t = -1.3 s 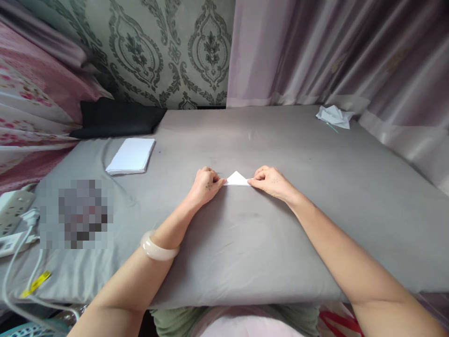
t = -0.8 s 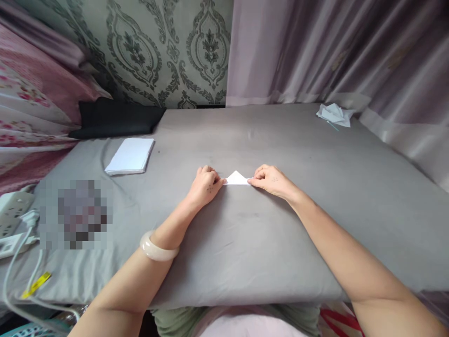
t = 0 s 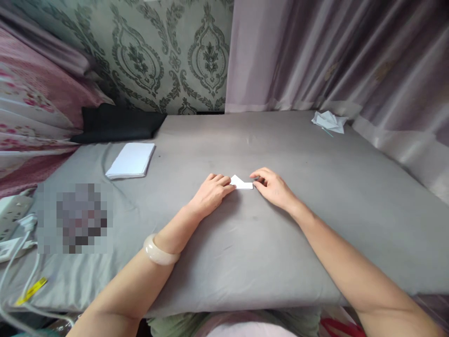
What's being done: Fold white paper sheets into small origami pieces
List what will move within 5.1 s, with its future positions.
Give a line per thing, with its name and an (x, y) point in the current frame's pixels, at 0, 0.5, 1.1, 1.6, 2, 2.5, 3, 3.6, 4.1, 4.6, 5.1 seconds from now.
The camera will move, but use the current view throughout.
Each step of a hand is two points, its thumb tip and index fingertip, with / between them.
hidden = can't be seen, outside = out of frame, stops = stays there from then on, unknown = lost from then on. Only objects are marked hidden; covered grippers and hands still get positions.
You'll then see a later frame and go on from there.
folded white origami paper: (238, 183) (234, 182) (238, 183) (239, 173) (249, 191) (244, 193) (243, 190) (243, 190) (244, 195) (239, 196) (242, 200)
left hand: (228, 188)/(236, 188) (220, 195)/(228, 196) (229, 190)/(230, 188) (230, 177)/(231, 182) (245, 184)/(245, 184) (241, 183)/(244, 181) (241, 181)/(246, 177) (244, 182)/(249, 178) (243, 183)/(248, 179) (236, 177)/(239, 183) (241, 181)/(242, 183)
right hand: (254, 181)/(248, 179) (234, 199)/(231, 186) (255, 190)/(250, 197) (253, 181)/(251, 168) (249, 188)/(245, 191) (248, 189)/(243, 183) (248, 190)/(241, 176) (245, 184)/(239, 183) (246, 182)/(241, 190) (236, 191)/(242, 200) (239, 187)/(237, 190)

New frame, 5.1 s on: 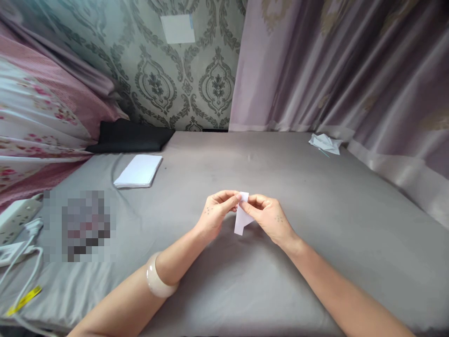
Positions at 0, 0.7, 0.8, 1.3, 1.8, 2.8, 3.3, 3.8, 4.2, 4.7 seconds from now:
folded white origami paper: (243, 214) (242, 218) (241, 218) (237, 219) (239, 222) (246, 219) (245, 221) (247, 224) (247, 222) (253, 217)
left hand: (242, 196)/(243, 198) (240, 201)/(239, 204) (240, 201)/(239, 204) (236, 198)/(238, 202) (239, 198)/(234, 204) (244, 197)/(244, 202) (245, 199)/(246, 204) (247, 199)/(244, 205) (246, 199)/(243, 205) (242, 201)/(246, 198)
right hand: (240, 202)/(238, 205) (241, 201)/(240, 200) (241, 202)/(239, 201) (250, 209)/(236, 196) (251, 209)/(237, 204) (248, 198)/(238, 207) (245, 203)/(238, 208) (243, 204)/(239, 209) (244, 205)/(240, 210) (249, 202)/(251, 206)

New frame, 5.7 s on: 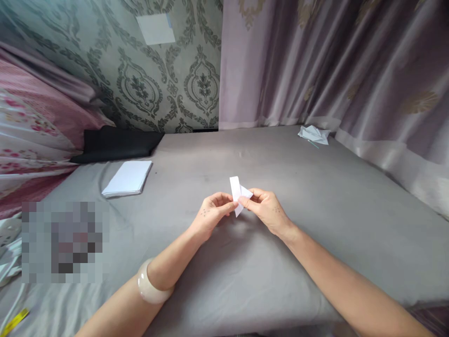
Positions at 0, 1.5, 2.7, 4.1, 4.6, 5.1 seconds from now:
folded white origami paper: (239, 195) (239, 206) (236, 213) (240, 211) (238, 217) (235, 219)
left hand: (239, 202)/(237, 203) (235, 198)/(237, 198) (231, 194)/(233, 196) (235, 198)/(236, 199) (235, 197)/(234, 203) (230, 196)/(231, 203)
right hand: (239, 198)/(239, 201) (242, 200)/(238, 200) (243, 205)/(232, 196) (241, 202)/(236, 206) (238, 200)/(238, 208) (238, 206)/(230, 202)

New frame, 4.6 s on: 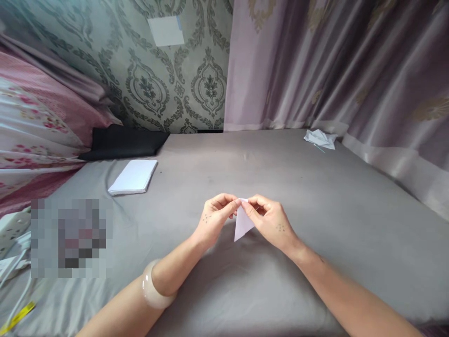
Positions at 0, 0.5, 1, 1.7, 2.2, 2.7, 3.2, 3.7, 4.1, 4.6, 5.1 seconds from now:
folded white origami paper: (243, 221) (240, 222) (242, 218) (241, 219) (241, 220) (252, 217) (252, 213) (257, 203) (257, 201) (243, 193) (243, 193)
left hand: (241, 201)/(239, 206) (235, 199)/(236, 206) (240, 200)/(239, 201) (241, 201)/(238, 199) (238, 198)/(235, 205) (253, 192)/(242, 202) (254, 187)/(238, 200) (256, 196)/(252, 202) (255, 197)/(254, 201) (242, 198)/(243, 197) (238, 198)/(242, 185)
right hand: (243, 204)/(243, 211) (243, 209)/(235, 205) (246, 204)/(237, 197) (243, 201)/(236, 201) (238, 200)/(237, 208) (249, 197)/(246, 206) (252, 194)/(250, 205) (260, 187)/(258, 196) (259, 188)/(259, 198) (247, 202)/(251, 194) (251, 201)/(251, 207)

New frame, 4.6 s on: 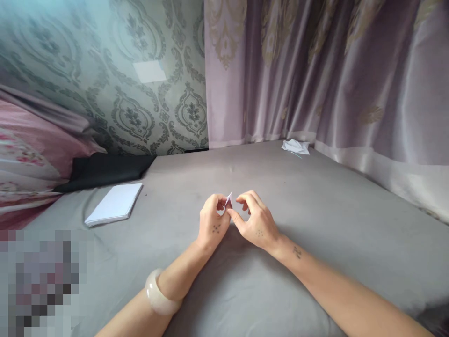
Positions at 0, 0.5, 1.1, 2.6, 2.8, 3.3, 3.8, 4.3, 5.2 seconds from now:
folded white origami paper: (228, 202) (229, 203) (225, 206) (242, 214) (242, 219) (236, 209) (240, 212) (239, 208) (237, 208)
left hand: (228, 208)/(228, 206) (225, 209)/(227, 194) (227, 208)/(229, 199) (236, 211)/(242, 211) (241, 207)/(244, 215) (236, 203)/(239, 205) (239, 207)/(240, 211) (237, 204)/(236, 211) (234, 206)/(227, 217)
right hand: (232, 210)/(236, 202) (236, 210)/(238, 216) (238, 211)/(238, 219) (243, 201)/(245, 207) (239, 205)/(241, 210) (239, 205)/(235, 207) (240, 199)/(237, 208) (240, 200)/(235, 208) (236, 208)/(236, 212)

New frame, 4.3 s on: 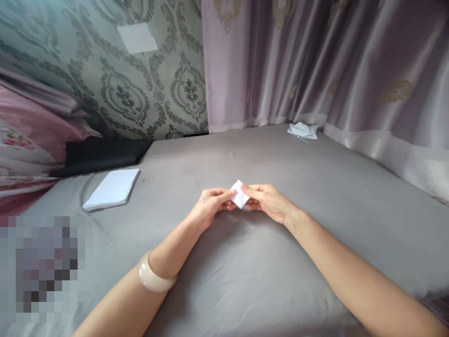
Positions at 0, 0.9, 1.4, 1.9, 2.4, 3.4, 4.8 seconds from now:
folded white origami paper: (240, 195) (237, 195) (232, 197) stops
left hand: (238, 191)/(237, 198) (235, 193)/(227, 204) (226, 197)/(224, 195) (227, 204)/(232, 205) (227, 202)/(229, 202) (221, 196)/(221, 201) (220, 199)/(232, 198)
right hand: (241, 187)/(236, 195) (236, 195)/(236, 199) (235, 199)/(235, 189) (243, 202)/(230, 202) (245, 200)/(230, 194) (238, 192)/(241, 199) (247, 184)/(241, 182)

